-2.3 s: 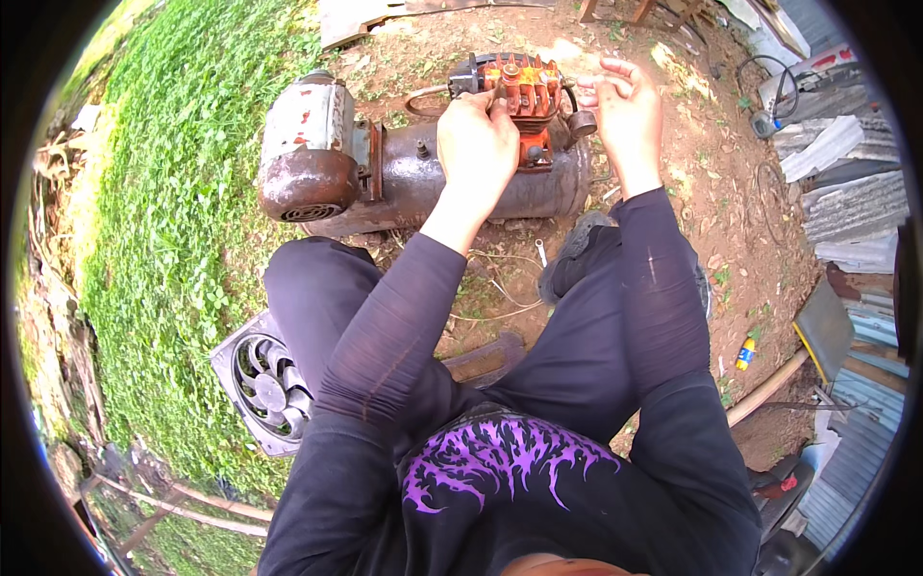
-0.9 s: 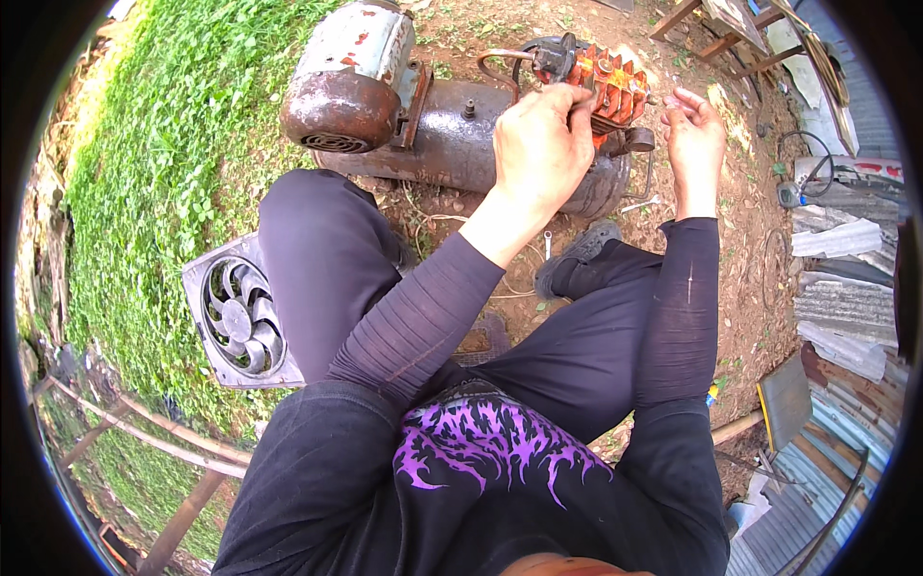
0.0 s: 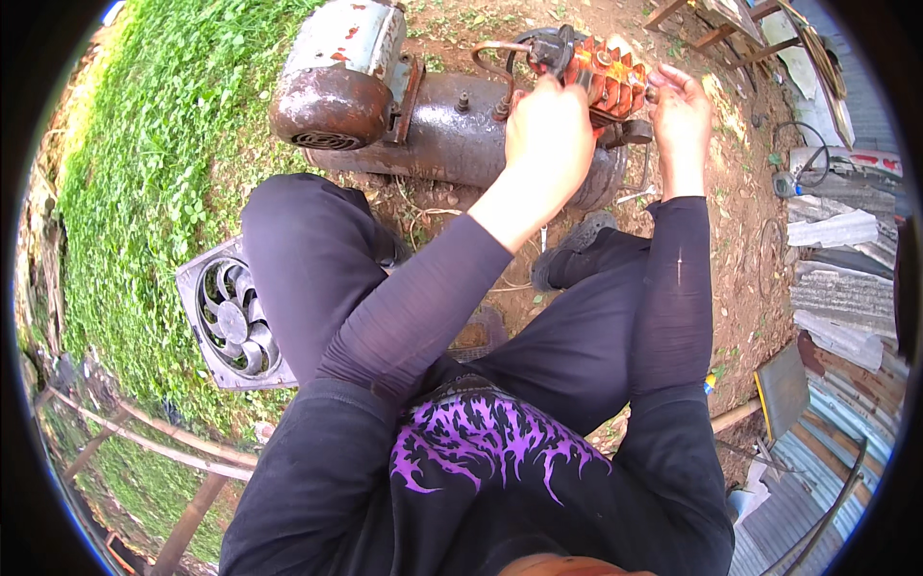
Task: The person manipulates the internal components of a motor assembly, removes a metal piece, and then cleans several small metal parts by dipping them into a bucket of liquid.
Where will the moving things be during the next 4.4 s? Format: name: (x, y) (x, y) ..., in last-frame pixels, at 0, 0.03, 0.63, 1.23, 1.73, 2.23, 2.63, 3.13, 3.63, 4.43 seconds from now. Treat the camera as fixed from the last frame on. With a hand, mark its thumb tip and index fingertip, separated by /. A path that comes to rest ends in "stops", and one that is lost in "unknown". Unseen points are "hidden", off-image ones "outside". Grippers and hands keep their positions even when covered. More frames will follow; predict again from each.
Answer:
small brown piece of sandpaper: (574, 78) (578, 85) (505, 127) (527, 121) (508, 114) (492, 107) (523, 132) (561, 86) (581, 77) (586, 128)
left hand: (572, 113)/(576, 103) (570, 122)/(574, 113) (509, 129)/(513, 124) (506, 134)/(495, 126) (504, 127)/(492, 109) (491, 109)/(488, 120) (511, 129)/(512, 122) (563, 115)/(552, 108) (573, 99)/(567, 95) (565, 141)/(561, 142)
right hand: (660, 88)/(659, 73) (662, 89)/(661, 73) (649, 113)/(650, 89) (537, 132)/(540, 134) (514, 133)/(512, 135) (512, 131)/(511, 127) (536, 141)/(529, 127) (644, 91)/(645, 80) (639, 83)/(641, 67) (649, 100)/(643, 70)

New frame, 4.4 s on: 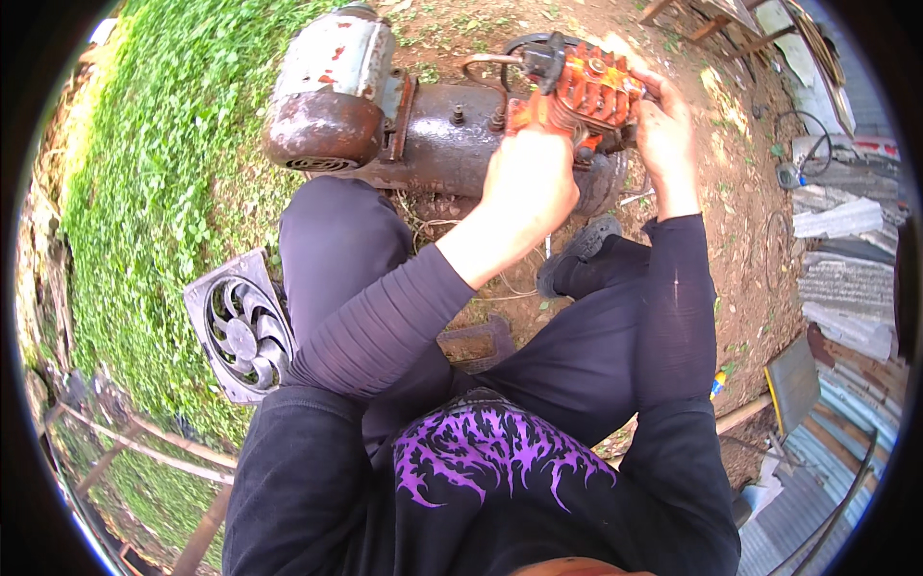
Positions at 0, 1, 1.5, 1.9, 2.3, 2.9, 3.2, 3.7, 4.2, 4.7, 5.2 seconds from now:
small brown piece of sandpaper: (578, 135) (595, 103) (535, 98) (579, 134) (585, 133) (545, 112) (549, 101) (572, 125) (568, 159) (575, 138) (578, 134)
left hand: (557, 151)/(553, 152) (582, 131)/(580, 131) (542, 115)/(534, 107) (569, 122)/(576, 127) (562, 123)/(571, 125) (547, 123)/(550, 128) (556, 109)/(557, 117) (574, 128)/(576, 134) (567, 167)/(561, 174) (556, 123)/(558, 128) (554, 119)/(563, 124)
right hand: (642, 101)/(634, 69) (642, 107)/(638, 71) (644, 102)/(638, 68) (644, 101)/(640, 70) (645, 102)/(641, 68) (644, 100)/(641, 68) (641, 102)/(641, 66) (629, 123)/(638, 108) (574, 160)/(571, 162) (586, 136)/(579, 130) (595, 130)/(586, 136)

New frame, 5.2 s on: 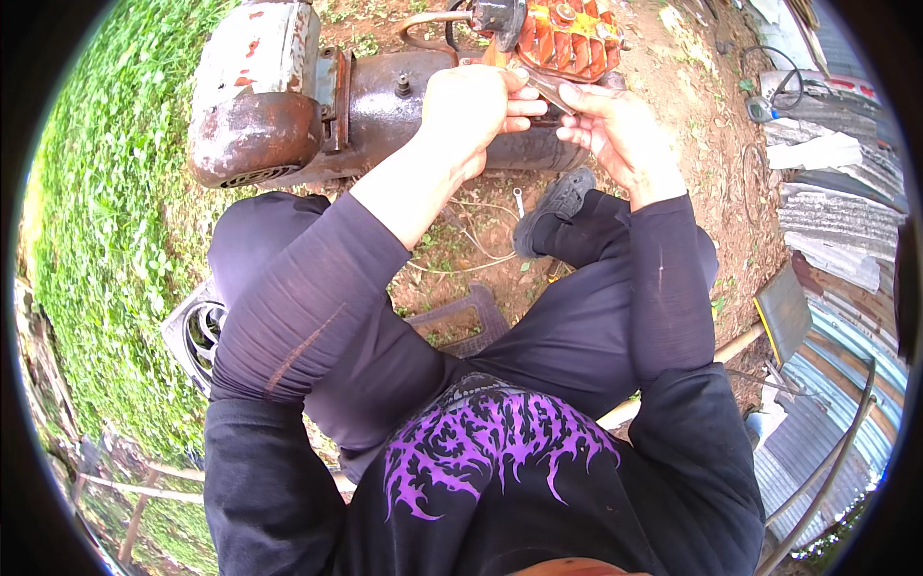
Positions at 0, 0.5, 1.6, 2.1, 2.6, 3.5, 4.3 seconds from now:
small brown piece of sandpaper: (548, 89) (555, 89) (572, 88) (537, 80) (568, 125) (544, 104) (545, 83)
left hand: (518, 76)/(528, 79) (520, 76)/(528, 87) (531, 86)/(544, 89) (511, 78)/(521, 88) (502, 123)/(492, 125) (533, 118)/(525, 101) (502, 118)/(481, 99)
right hand: (567, 83)/(556, 91) (579, 89)/(570, 91) (608, 94)/(593, 92) (568, 89)/(549, 92) (590, 120)/(579, 109) (539, 119)/(548, 101) (568, 102)/(558, 82)

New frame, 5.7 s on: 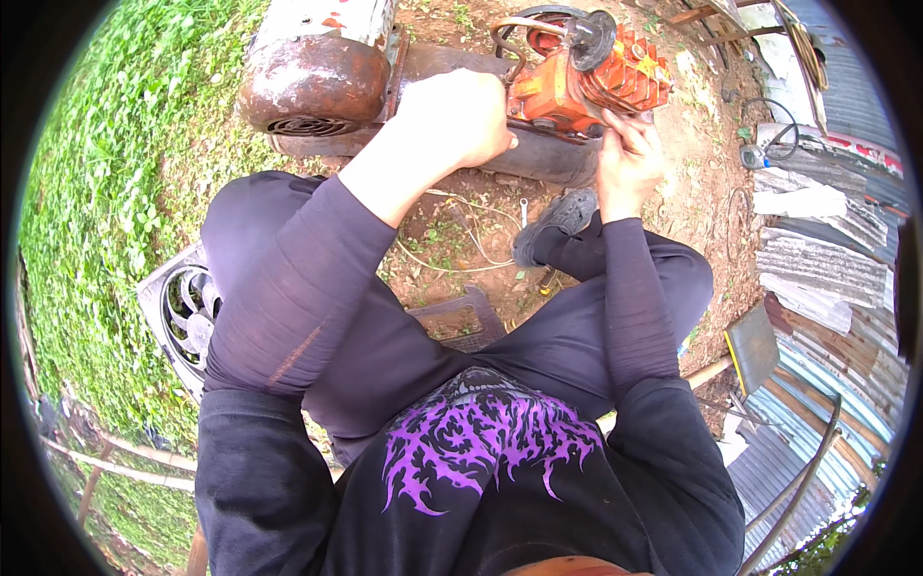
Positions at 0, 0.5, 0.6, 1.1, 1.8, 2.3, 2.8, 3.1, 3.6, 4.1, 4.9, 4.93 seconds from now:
small brown piece of sandpaper: (597, 112) (582, 113) (598, 116) (628, 123) (564, 102) (511, 131) (739, 262) (606, 305) (591, 290) (578, 278) (664, 62) (664, 58)
right hand: (615, 127)/(612, 111) (600, 127)/(594, 108) (607, 129)/(603, 110) (631, 141)/(625, 121) (581, 125)/(578, 109) (531, 148)/(529, 138) (731, 257)/(728, 260) (617, 299)/(615, 306) (594, 282)/(596, 286) (591, 280)/(590, 277) (678, 58)/(674, 45) (663, 50)/(663, 39)

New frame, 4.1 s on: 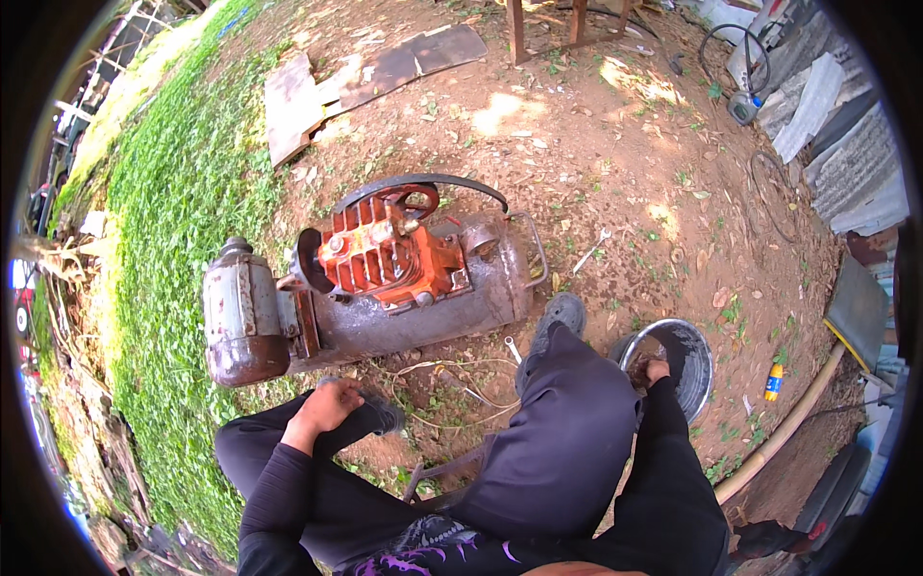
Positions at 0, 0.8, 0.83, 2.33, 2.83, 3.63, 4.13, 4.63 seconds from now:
small brown piece of sandpaper: (640, 370) (407, 199) (404, 195) hidden (337, 248) hidden hidden (346, 277)
left hand: (370, 396)/(368, 380) (392, 319)/(393, 302) (390, 318)/(391, 302) (363, 344)/(372, 334) (344, 352)/(353, 338) (349, 347)/(358, 335) (343, 297)/(346, 292) (344, 289)/(348, 274)
right hand: (653, 367)/(653, 363) (401, 188)/(404, 170) (391, 193)/(395, 174) (347, 230)/(327, 225) (362, 258)/(335, 258) (398, 318)/(375, 318) (405, 291)/(411, 269) (431, 297)/(424, 281)

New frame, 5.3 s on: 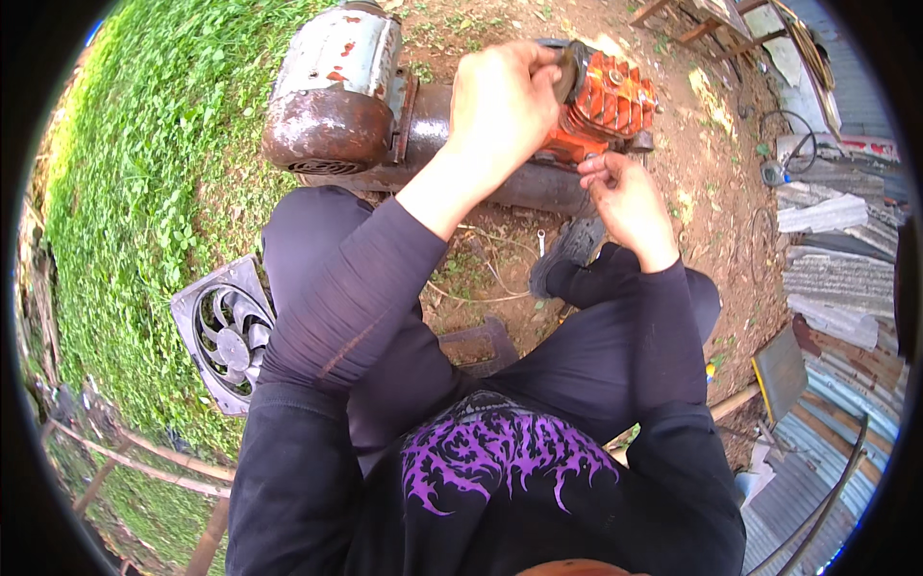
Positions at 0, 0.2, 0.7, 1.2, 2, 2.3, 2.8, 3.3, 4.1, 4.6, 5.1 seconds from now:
small brown piece of sandpaper: (564, 76) (569, 57) (518, 158) (494, 147) (528, 116) (540, 132) (501, 165) (496, 169) (309, 175) (323, 179) (323, 179)
left hand: (549, 73)/(547, 64) (565, 57)/(561, 47) (517, 164)/(516, 158) (489, 144)/(482, 148) (540, 120)/(533, 124) (542, 128)/(534, 133) (495, 157)/(487, 154) (488, 169)/(484, 169) (312, 179)/(315, 176) (348, 179)/(352, 184) (326, 179)/(329, 182)
right hand: (595, 182)/(587, 172) (610, 182)/(601, 174) (632, 163)/(622, 155) (645, 153)/(636, 161) (632, 149)/(622, 136) (629, 141)/(620, 130) (627, 139)/(620, 129) (630, 137)/(625, 128) (640, 151)/(629, 137) (634, 148)/(624, 134) (633, 149)/(631, 140)

